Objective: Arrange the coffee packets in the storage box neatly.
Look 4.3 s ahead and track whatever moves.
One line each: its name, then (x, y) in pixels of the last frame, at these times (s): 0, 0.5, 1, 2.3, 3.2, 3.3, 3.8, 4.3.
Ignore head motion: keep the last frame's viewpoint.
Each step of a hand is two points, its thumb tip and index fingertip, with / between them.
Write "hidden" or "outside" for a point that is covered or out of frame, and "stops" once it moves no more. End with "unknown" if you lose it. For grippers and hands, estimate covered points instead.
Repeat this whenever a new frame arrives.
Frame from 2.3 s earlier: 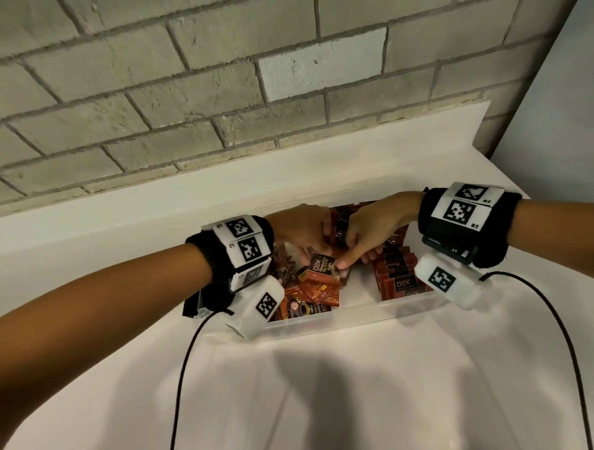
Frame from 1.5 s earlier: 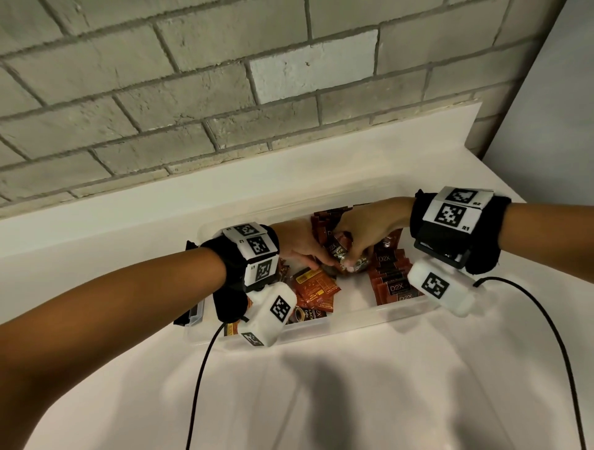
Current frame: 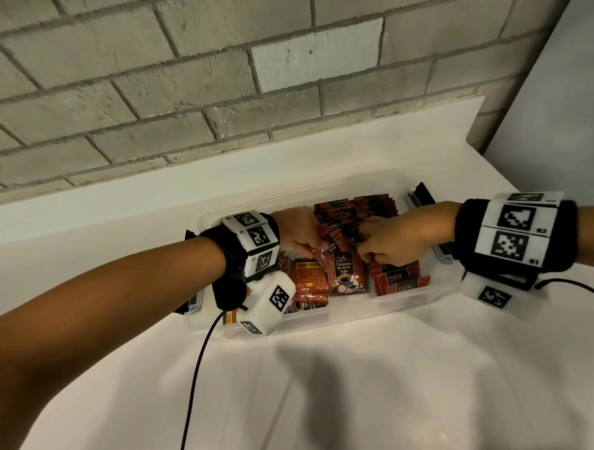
orange-red coffee packet with yellow label: (310, 276) (310, 276) (310, 276) (310, 276) (302, 293) (296, 293) (298, 299) (275, 299)
left hand: (328, 245)/(327, 243) (335, 247)/(333, 241) (310, 247)/(322, 240) (308, 250)/(295, 252) (313, 289)/(316, 268) (305, 287)/(312, 271) (324, 297)/(326, 279) (286, 303)/(293, 312)
right hand: (371, 258)/(364, 263) (388, 209)/(386, 210) (388, 208)/(382, 218) (349, 221)/(347, 223) (365, 248)/(378, 240) (370, 248)/(383, 241) (368, 246)/(366, 239) (373, 238)/(361, 238)

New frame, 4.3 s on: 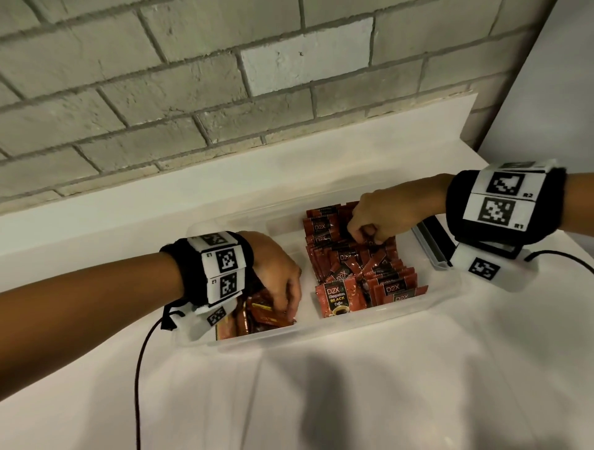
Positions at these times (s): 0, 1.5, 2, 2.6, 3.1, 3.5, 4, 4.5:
red D2X coffee packet: (339, 298) (336, 298) (334, 298) (343, 296) (319, 299) (319, 301) (303, 302) (316, 300)
orange-red coffee packet with yellow label: (272, 313) (298, 305) (298, 305) (298, 305) (298, 305) (298, 305) (270, 308) (289, 308)
left hand: (285, 311)/(292, 319) (331, 277)/(317, 282) (324, 278)/(325, 280) (329, 276)/(326, 278) (324, 268)/(327, 265) (305, 287)/(309, 278) (284, 299)/(283, 289) (302, 297)/(282, 291)
right hand: (370, 241)/(358, 241) (378, 250)/(377, 247) (355, 261)/(351, 275) (364, 257)/(354, 258) (360, 254)/(356, 254) (345, 254)/(345, 249) (349, 277)/(356, 273) (342, 266)/(363, 259)

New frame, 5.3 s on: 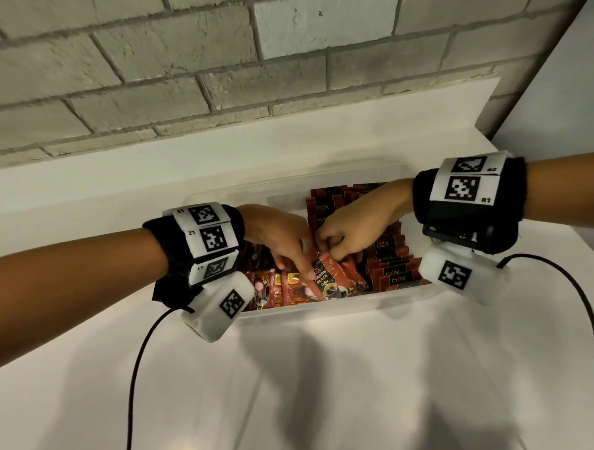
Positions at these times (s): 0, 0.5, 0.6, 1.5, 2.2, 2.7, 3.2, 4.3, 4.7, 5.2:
red D2X coffee packet: (329, 279) (347, 276) (349, 276) (345, 278) (341, 281) (339, 282) (344, 280) stops
orange-red coffee packet with yellow label: (299, 289) (291, 285) (289, 283) (289, 288) (289, 288) (289, 288) (289, 288) (295, 267) (292, 267) hidden
red D2X coffee packet: hidden hidden hidden hidden hidden hidden (289, 204) (341, 240) (344, 243) (358, 231)
left hand: (317, 274)/(311, 264) (291, 277)/(294, 266) (289, 272)/(298, 252) (317, 276)/(318, 277) (319, 265)/(314, 269) (301, 260)/(298, 234) (273, 207)/(269, 208) (290, 258)/(304, 246) (275, 243)/(288, 251) (316, 264)/(336, 239)
right hand: (326, 256)/(325, 257) (335, 273)/(319, 265) (340, 270)/(323, 261) (336, 270)/(340, 257) (338, 261)/(338, 249) (339, 291)/(316, 286) (316, 210)/(310, 191) (346, 235)/(318, 217) (338, 239)/(346, 230) (362, 230)/(347, 216)

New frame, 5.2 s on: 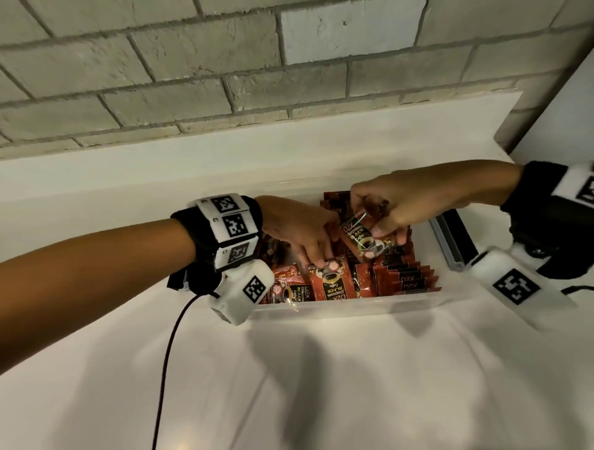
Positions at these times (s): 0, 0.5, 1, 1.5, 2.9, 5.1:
red D2X coffee packet: (368, 236) (358, 195) (358, 267) (354, 279) (348, 282) (348, 282)
red D2X coffee packet: (331, 280) (322, 212) (327, 272) hidden hidden hidden
left hand: (324, 264)/(345, 242) (320, 227)/(325, 215) (320, 268)/(321, 266) (325, 276)/(327, 276) (305, 273)/(312, 268) (319, 225)/(316, 235)
right hand: (372, 234)/(358, 220) (355, 186)/(350, 187) (355, 259)/(327, 244) (348, 275)/(330, 251) (336, 240)/(328, 233) (362, 207)/(345, 204)

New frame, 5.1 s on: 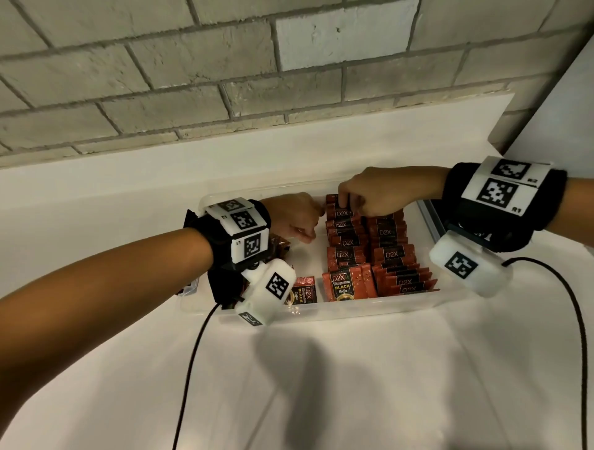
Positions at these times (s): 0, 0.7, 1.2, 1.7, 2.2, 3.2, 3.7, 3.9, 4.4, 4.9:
small bunch of red coffee packets: (303, 291) (291, 286) (297, 259) (309, 215) (320, 190) (321, 222) (293, 184) (280, 171) (325, 170) (309, 223)
red coffee packet: hidden hidden hidden (223, 279) (252, 234) (275, 211) (255, 185) (278, 207) (287, 210) (286, 222)
left hand: (317, 228)/(314, 238) (246, 258)/(265, 256) (204, 273)/(231, 281) (222, 257)/(226, 260) (263, 218)/(245, 210) (287, 212)/(283, 205) (264, 178)/(267, 164) (278, 189)/(281, 172) (285, 220)/(283, 183) (282, 199)/(283, 188)
right hand: (359, 209)/(342, 207) (291, 292)/(279, 260) (297, 252)/(289, 243) (321, 211)/(304, 199) (329, 191)/(322, 175) (322, 199)/(297, 188) (306, 180)/(302, 174) (296, 179)/(290, 179) (331, 159)/(324, 150) (302, 213)/(292, 199)

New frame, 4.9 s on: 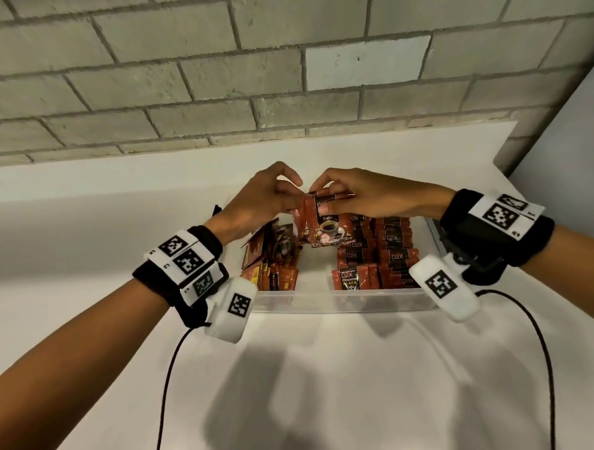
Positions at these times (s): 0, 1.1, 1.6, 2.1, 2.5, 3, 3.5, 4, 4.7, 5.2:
small bunch of red coffee packets: (325, 220) (333, 236) (338, 223) (336, 192) (364, 186) (337, 202) (343, 206) (341, 206) (309, 197) (314, 187)
handful of red coffee packets: hidden (244, 250) (290, 209) (292, 181) (301, 194) (294, 207) (306, 205) (318, 206) hidden hidden
left hand: (302, 198)/(303, 189) (243, 250)/(235, 250) (308, 210)/(316, 199) (322, 206)/(322, 191) (304, 187)/(308, 180) (313, 195)/(315, 191) (320, 202)/(322, 194) (313, 197)/(319, 197) (306, 217)/(309, 191) (323, 210)/(320, 174)
right hand: (319, 211)/(311, 199) (334, 227)/(321, 220) (338, 212)/(326, 203) (353, 197)/(334, 193) (374, 191)/(364, 186) (347, 203)/(335, 197) (356, 206)/(343, 201) (342, 198)/(332, 193) (306, 184)/(316, 173) (321, 196)/(326, 144)

